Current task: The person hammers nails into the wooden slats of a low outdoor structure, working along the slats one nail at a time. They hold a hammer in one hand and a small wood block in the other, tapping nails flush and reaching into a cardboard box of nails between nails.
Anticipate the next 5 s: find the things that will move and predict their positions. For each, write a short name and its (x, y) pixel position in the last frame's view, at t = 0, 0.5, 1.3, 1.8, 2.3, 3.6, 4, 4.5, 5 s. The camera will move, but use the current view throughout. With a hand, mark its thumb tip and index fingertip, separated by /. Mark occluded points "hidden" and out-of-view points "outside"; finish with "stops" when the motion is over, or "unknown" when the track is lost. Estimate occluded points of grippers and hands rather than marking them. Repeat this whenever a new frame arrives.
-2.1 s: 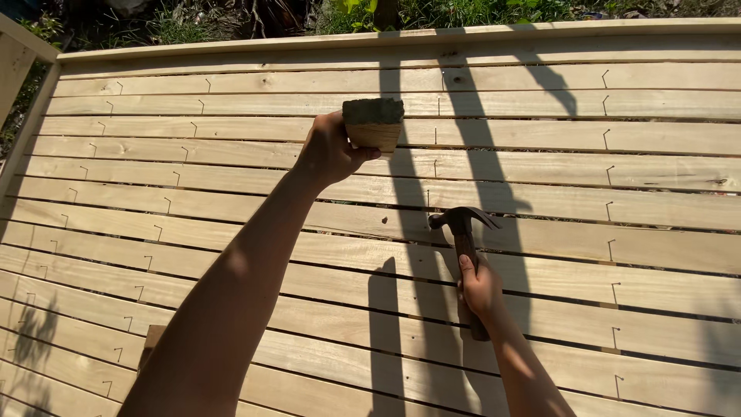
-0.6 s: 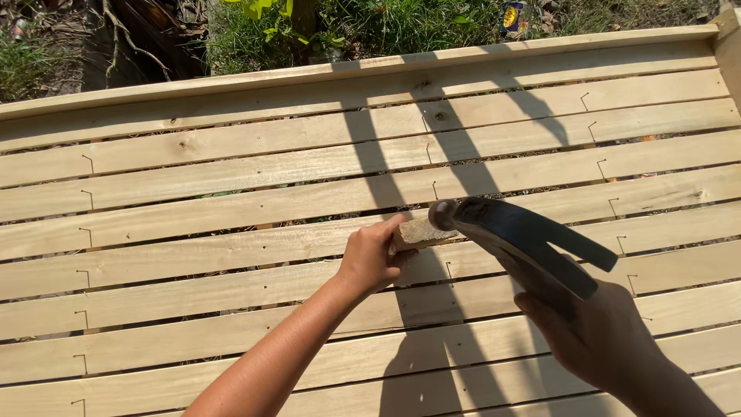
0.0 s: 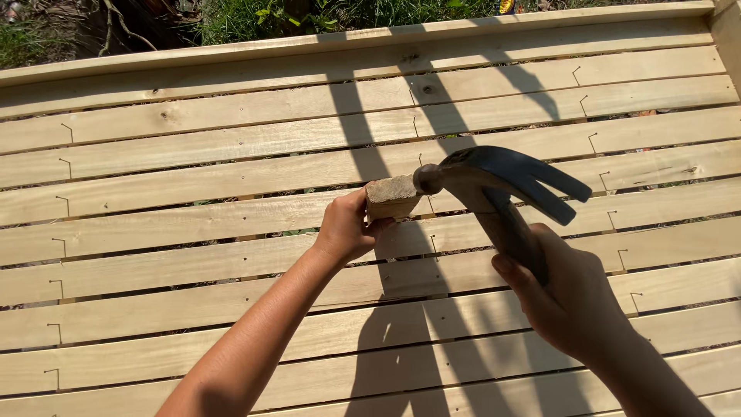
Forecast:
claw hammer with wooden handle: (498, 211) (466, 261) (483, 247) (476, 244) (475, 259) (461, 260) (458, 260) (474, 258) (473, 259)
small wood block: (393, 197) (400, 200) (394, 191) (403, 188) (396, 178) (404, 185) (405, 186) (343, 162) (386, 179)
left hand: (390, 221)/(387, 190) (394, 225)/(390, 194) (394, 223)/(388, 193) (395, 223)/(395, 174) (403, 218)/(393, 194) (407, 224)/(399, 198) (407, 221)/(398, 195) (375, 197)/(368, 178) (395, 189)/(382, 176)
right hand: (496, 257)/(509, 254) (460, 285)/(475, 286) (479, 282)/(488, 286) (472, 276)/(483, 278) (468, 284)/(480, 292) (457, 281)/(473, 293) (452, 283)/(472, 290) (464, 271)/(469, 284) (464, 273)/(469, 286)

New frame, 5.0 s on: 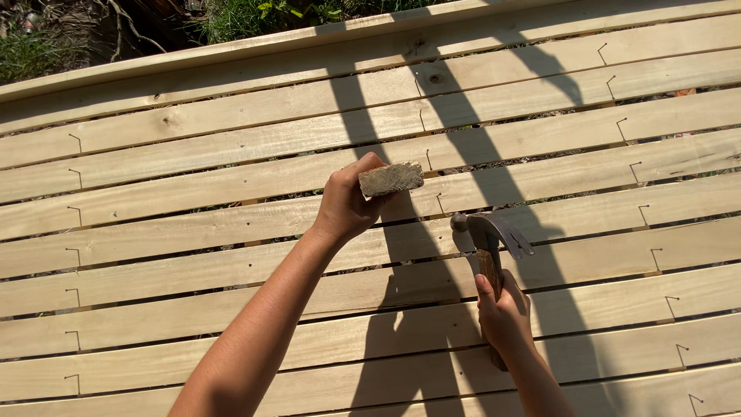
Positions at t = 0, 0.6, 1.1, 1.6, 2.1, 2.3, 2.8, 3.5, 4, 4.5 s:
claw hammer with wooden handle: (489, 261) (496, 268) (496, 246) (499, 170) (531, 178) (527, 234) (532, 220) (491, 233) (483, 220) (470, 225)
small wood block: (390, 181) (360, 181) (364, 176) (396, 161) (397, 157) (396, 160) (388, 160) (395, 155) (396, 155) (402, 157)
left hand: (400, 191)/(386, 178) (383, 191)/(374, 178) (386, 187)/(374, 176) (401, 182)/(383, 162) (393, 182)/(383, 155) (392, 183)/(383, 154) (393, 182)/(383, 157) (393, 181)/(383, 146) stops
right hand: (478, 276)/(485, 289) (488, 285)/(490, 302) (493, 266)/(495, 290) (509, 214)/(528, 221) (533, 217)/(528, 228) (520, 252)/(509, 266) (500, 248)/(503, 254) (481, 251)/(486, 273) (470, 242)/(481, 234) (463, 237)/(480, 243)

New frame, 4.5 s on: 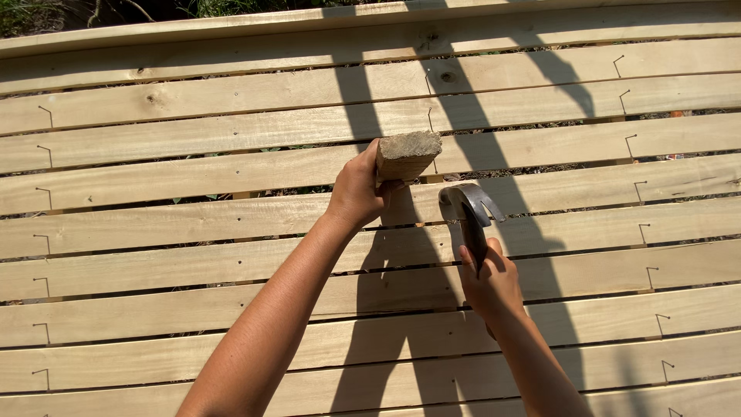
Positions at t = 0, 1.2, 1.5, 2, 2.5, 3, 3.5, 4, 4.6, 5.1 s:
claw hammer with wooden handle: (471, 232) (595, 84) (572, 53) (521, 79) (518, 67) (581, 26) outside (556, 41) outside (601, 19)
small wood block: (406, 156) (408, 96) (397, 114) (393, 112) (400, 114) (405, 117) (403, 125) (400, 122) (402, 128) (414, 102)
left hand: (399, 183)/(393, 148) (410, 129)/(402, 92) (397, 139)/(384, 108) (400, 129)/(377, 102) (395, 136)/(372, 111) (397, 138)/(376, 117) (396, 145)/(372, 128) (391, 142)/(369, 124) (395, 145)/(372, 128) (425, 111)/(396, 87)
right hand: (463, 243)/(480, 250) (614, 130)/(655, 160) (594, 103)/(599, 127) (552, 116)/(542, 105) (552, 107)/(550, 126) (596, 73)/(580, 97) (618, 56)/(581, 83) (561, 66)/(523, 71) (617, 25)/(569, 59) (628, 40)/(572, 80)

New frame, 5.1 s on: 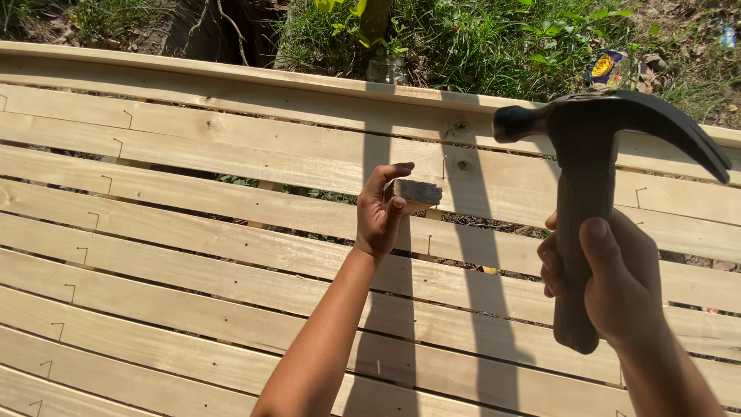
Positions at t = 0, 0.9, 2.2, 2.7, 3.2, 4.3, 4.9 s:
claw hammer with wooden handle: (585, 185) (536, 184) (600, 203) (550, 217) (463, 223) (534, 204) (536, 243)
small wood block: (415, 195) (427, 159) (402, 198) (409, 196) (402, 200) (415, 207) (416, 209)
left hand: (417, 209)/(406, 175) (428, 131)/(417, 145) (390, 206)/(390, 197) (390, 204)/(395, 192) (382, 208)/(395, 192) (393, 207)/(401, 198) (397, 209)/(401, 201)
right hand: (597, 217)/(554, 224) (545, 201)/(522, 220) (574, 252)/(564, 225) (533, 253)/(510, 227) (471, 258)/(473, 259) (534, 254)/(518, 248) (510, 268)/(497, 258)

